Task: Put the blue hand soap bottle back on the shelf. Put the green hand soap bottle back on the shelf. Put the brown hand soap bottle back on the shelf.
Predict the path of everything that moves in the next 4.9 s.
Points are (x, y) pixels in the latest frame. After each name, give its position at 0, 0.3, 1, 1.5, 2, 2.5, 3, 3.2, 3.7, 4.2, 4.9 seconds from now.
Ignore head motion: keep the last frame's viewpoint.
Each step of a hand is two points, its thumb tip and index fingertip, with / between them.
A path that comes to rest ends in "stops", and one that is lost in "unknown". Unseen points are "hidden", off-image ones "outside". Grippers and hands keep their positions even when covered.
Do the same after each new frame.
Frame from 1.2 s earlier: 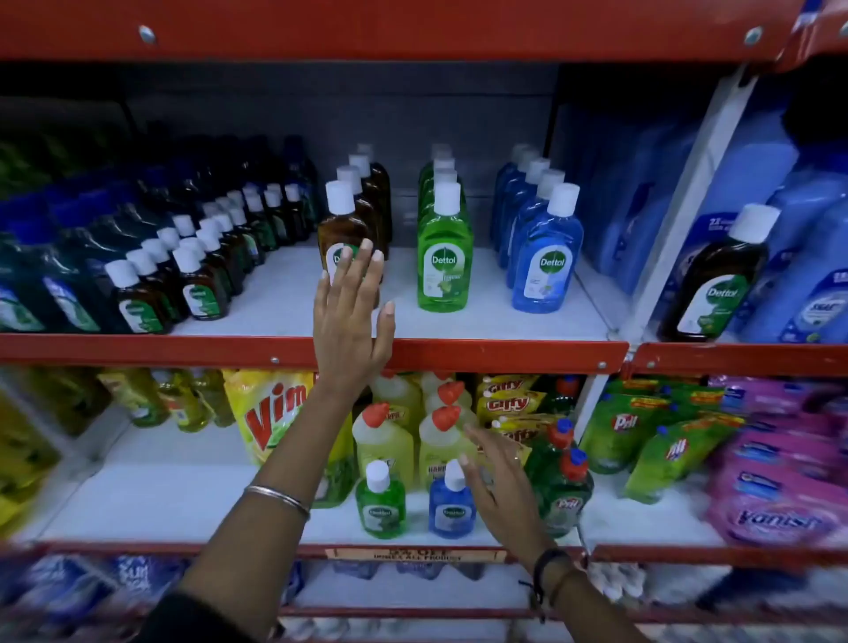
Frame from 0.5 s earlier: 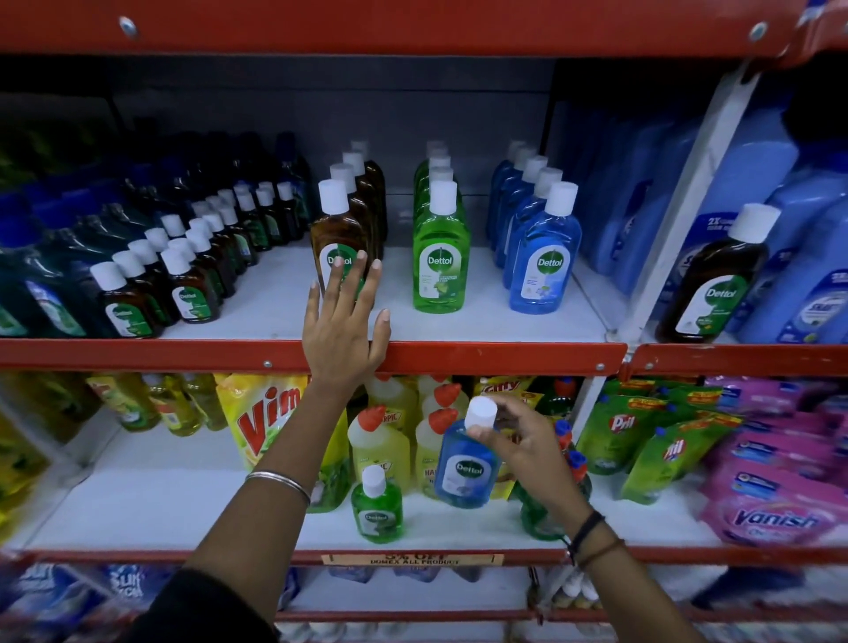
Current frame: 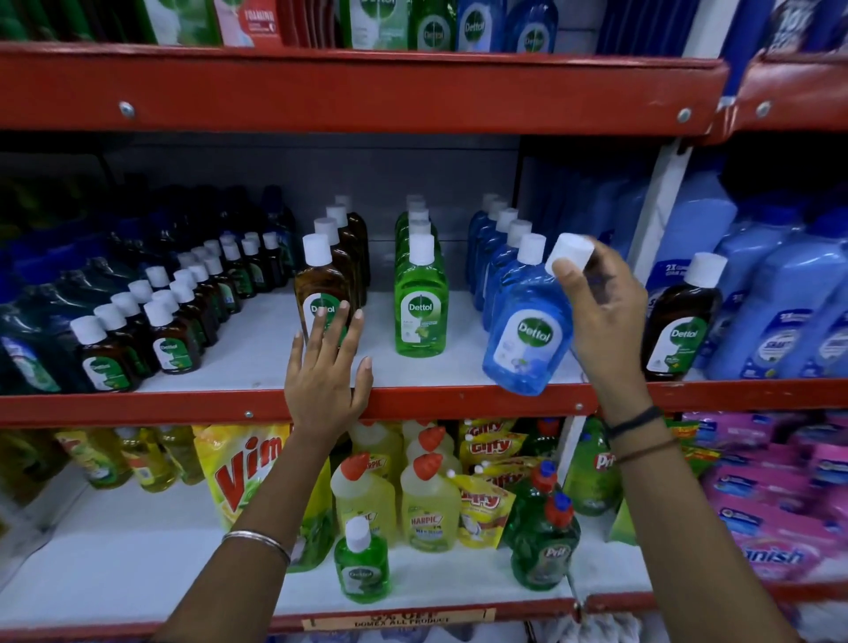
green Dettol bottle: (362, 563) (362, 563) (362, 563) (362, 563) (365, 546) (422, 368) (418, 325) (416, 324) (420, 331) stops
brown Dettol bottle: (682, 325) (682, 325) (682, 325) (682, 325) (682, 325) (682, 325) (682, 325) (682, 325) (682, 325) (673, 328) (654, 327)
left hand: (364, 354)/(353, 309) (364, 355)/(353, 310) (362, 356)/(351, 312) (331, 361)/(322, 317) (334, 360)/(325, 318) (332, 360)/(324, 317) (332, 361)/(324, 317) (332, 361)/(324, 318) (332, 362)/(324, 323) (329, 361)/(320, 325) (322, 363)/(309, 321)
right hand: (560, 261)/(565, 242) (543, 264)/(546, 251) (543, 303)/(563, 277) (360, 536)/(364, 498) (358, 530)/(362, 500) (428, 307)/(437, 282) (419, 272)/(428, 250) (411, 275)/(425, 253) (587, 282)/(598, 263) (689, 278)/(721, 255) (657, 249)/(719, 240)

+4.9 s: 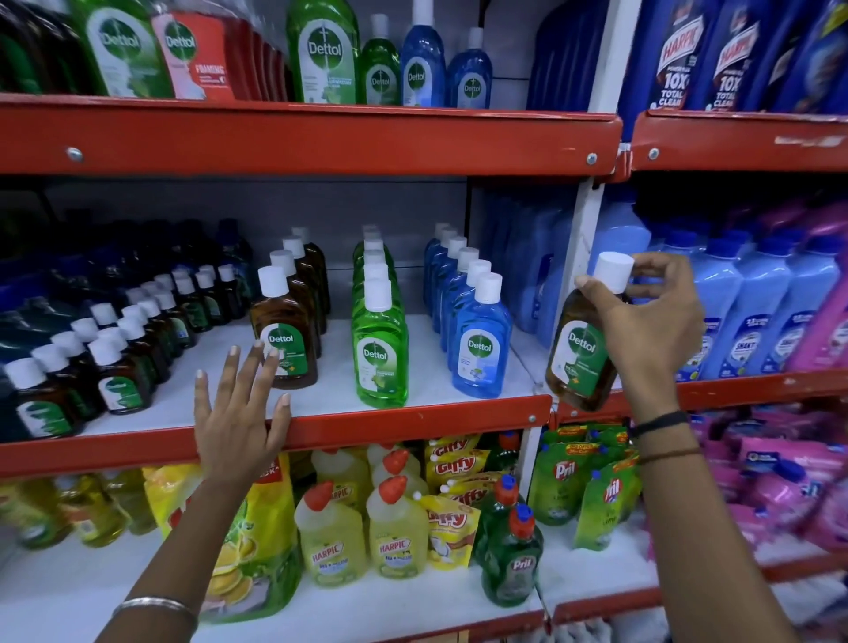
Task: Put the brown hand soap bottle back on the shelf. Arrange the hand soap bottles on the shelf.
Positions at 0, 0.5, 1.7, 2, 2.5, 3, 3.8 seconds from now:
brown Dettol bottle: (588, 339) (327, 341) (276, 356) stops
left hand: (282, 391)/(268, 351) (215, 397)/(203, 354) (205, 363)/(237, 324) (197, 370)/(231, 327) (299, 372)/(314, 337) (338, 348)/(351, 315) (457, 345)/(452, 327)
right hand: (582, 271)/(631, 261) (294, 267)/(343, 249) (281, 356)/(298, 343) (295, 349)/(275, 347) (383, 369)/(394, 337) (429, 337)/(410, 320) (522, 357)/(527, 332)

